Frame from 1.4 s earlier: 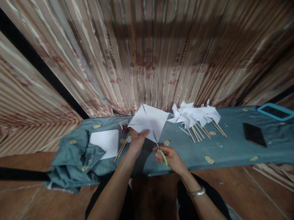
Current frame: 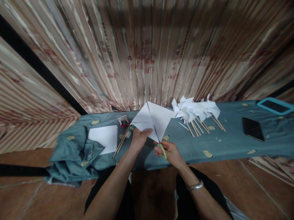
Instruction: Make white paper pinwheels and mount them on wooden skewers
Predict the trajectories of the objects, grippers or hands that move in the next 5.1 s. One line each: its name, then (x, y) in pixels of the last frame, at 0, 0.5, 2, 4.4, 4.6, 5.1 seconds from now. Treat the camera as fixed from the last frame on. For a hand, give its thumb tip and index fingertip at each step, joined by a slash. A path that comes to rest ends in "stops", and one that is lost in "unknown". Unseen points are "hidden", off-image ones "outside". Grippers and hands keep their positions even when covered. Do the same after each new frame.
white paper square with diagonal slits (pinwheel): (153, 120) (153, 120) (143, 122) (148, 122) (149, 123) (151, 138)
scissors with light green handles: (160, 144) (160, 144) (169, 145) hidden hidden (174, 138)
left hand: (153, 130)/(150, 126) (153, 130)/(150, 126) (147, 126)/(142, 123) (149, 130)/(147, 128) (149, 131)/(147, 129) (148, 142)/(144, 135)
right hand: (154, 148)/(153, 145) (153, 147)/(153, 147) (168, 152)/(170, 146) (155, 130)/(148, 128) (167, 131)/(160, 123) (162, 147)/(154, 140)

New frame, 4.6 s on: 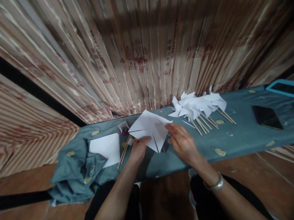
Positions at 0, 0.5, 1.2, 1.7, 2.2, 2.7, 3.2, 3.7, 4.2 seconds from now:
white paper square with diagonal slits (pinwheel): (150, 128) (155, 143) (153, 147) (153, 147) (153, 147) (153, 147) (153, 147) (153, 147) (154, 143)
scissors with light green handles: hidden (180, 140) (179, 139) (175, 137) (183, 138) stops
green and white glue stick: (134, 134) (134, 134) (134, 134) (134, 133) (159, 139) (168, 134) (165, 135) (167, 133) (171, 138)
white glue stick cap: (130, 142) (130, 142) (130, 141) (129, 140) (150, 147) (133, 142) stops
left hand: (152, 137)/(149, 134) (152, 148)/(148, 140) (133, 148)/(134, 138) (130, 142)/(131, 137) (151, 148)/(150, 142) (133, 144)/(135, 139) (136, 144)/(136, 135) (153, 150)/(150, 139) (162, 164)/(162, 150)
right hand: (172, 134)/(163, 126) (169, 151)/(159, 145) (181, 138)/(180, 135) (172, 138)/(169, 133) (160, 139)/(160, 139) (167, 131)/(169, 135) (164, 132)/(164, 135) (164, 132)/(163, 132) (160, 139)/(162, 138)

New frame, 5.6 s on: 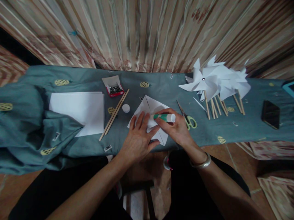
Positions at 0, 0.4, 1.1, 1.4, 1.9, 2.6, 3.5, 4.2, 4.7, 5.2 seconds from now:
white paper square with diagonal slits (pinwheel): (150, 117) (150, 117) (151, 117) (151, 117) (150, 118) (154, 124) stops
green and white glue stick: (163, 118) (165, 120) (168, 118) (166, 117) (169, 117) (170, 111) (156, 117) (153, 121) (117, 109) (111, 105)
white glue stick cap: (126, 108) (126, 108) (126, 108) (126, 108) (126, 108) hidden (138, 116) (140, 121) (103, 117) (103, 118)
left hand: (157, 142)/(159, 126) (157, 142)/(159, 125) (157, 142)/(160, 127) (157, 142)/(159, 126) (157, 142)/(160, 126) (126, 112)/(132, 106) (141, 121)/(138, 110) (141, 126)/(139, 116) (112, 118)/(110, 111) (126, 126)/(122, 114)
right hand: (156, 119)/(158, 116) (157, 121)/(159, 118) (160, 118)/(162, 116) (159, 118)/(160, 115) (163, 115)/(164, 115) (176, 108)/(170, 110) (162, 118)/(158, 113) (158, 122)/(153, 116) (145, 119)/(144, 111) (168, 129)/(163, 124)

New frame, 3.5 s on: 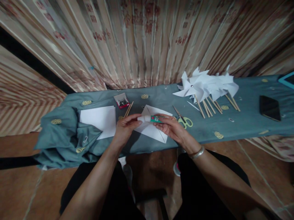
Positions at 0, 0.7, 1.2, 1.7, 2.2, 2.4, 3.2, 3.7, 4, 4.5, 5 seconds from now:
white paper square with diagonal slits (pinwheel): (153, 125) (153, 125) (153, 125) (153, 125) (155, 119) (153, 118) (153, 118) (153, 118) (153, 118) (152, 118) (155, 120)
green and white glue stick: (154, 119) (153, 122) (126, 117) (121, 114) (121, 117) stops
white glue stick cap: (141, 119) (143, 123) (116, 123) stops
left hand: (143, 122)/(141, 116) (144, 126)/(142, 120) (122, 123)/(121, 118) (133, 128)/(130, 119) (152, 136)/(156, 134) stops
right hand: (158, 119)/(155, 116) (155, 122)/(153, 118) (146, 121)/(145, 116) (166, 128)/(161, 124) (167, 139)/(159, 128) (164, 141)/(158, 125) (157, 127)/(157, 128) (156, 127)/(157, 128) (156, 127)/(157, 127) (157, 129)/(151, 124) (166, 120)/(162, 113)

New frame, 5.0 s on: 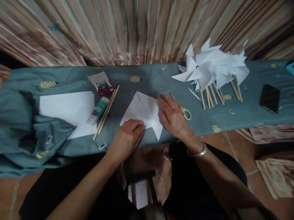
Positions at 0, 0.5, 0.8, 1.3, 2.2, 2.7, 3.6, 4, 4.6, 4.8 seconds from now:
left hand: (144, 131)/(146, 128) (131, 120)/(137, 117) (146, 132)/(147, 126) (146, 134)/(148, 131) (146, 139)/(151, 133) (146, 138)/(150, 134) (146, 138)/(149, 133) (145, 138)/(149, 133) (144, 136)/(148, 130) (137, 129)/(142, 125)
right hand: (160, 112)/(155, 103) (166, 123)/(161, 116) (167, 124)/(157, 116) (168, 127)/(157, 120) (152, 123)/(150, 125) (151, 122)/(150, 124) (151, 123)/(144, 121) (150, 128)/(142, 122) (162, 112)/(155, 103) (165, 114)/(159, 106)

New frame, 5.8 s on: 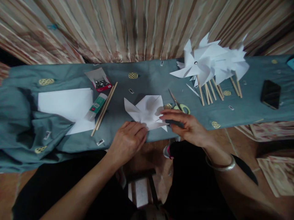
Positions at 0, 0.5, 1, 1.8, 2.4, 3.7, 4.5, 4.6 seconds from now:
left hand: (146, 132)/(148, 131) (145, 136)/(147, 135) (146, 136)/(149, 132) (146, 135)/(149, 132) (146, 135)/(149, 131) (147, 133)/(149, 129) (136, 127)/(142, 124) (134, 126)/(140, 122)
right hand: (169, 125)/(159, 121) (154, 120)/(154, 121) (150, 118)/(149, 120) (150, 118)/(149, 120) (150, 118)/(147, 118) (153, 124)/(144, 118) (166, 111)/(161, 104) (166, 111)/(162, 106)

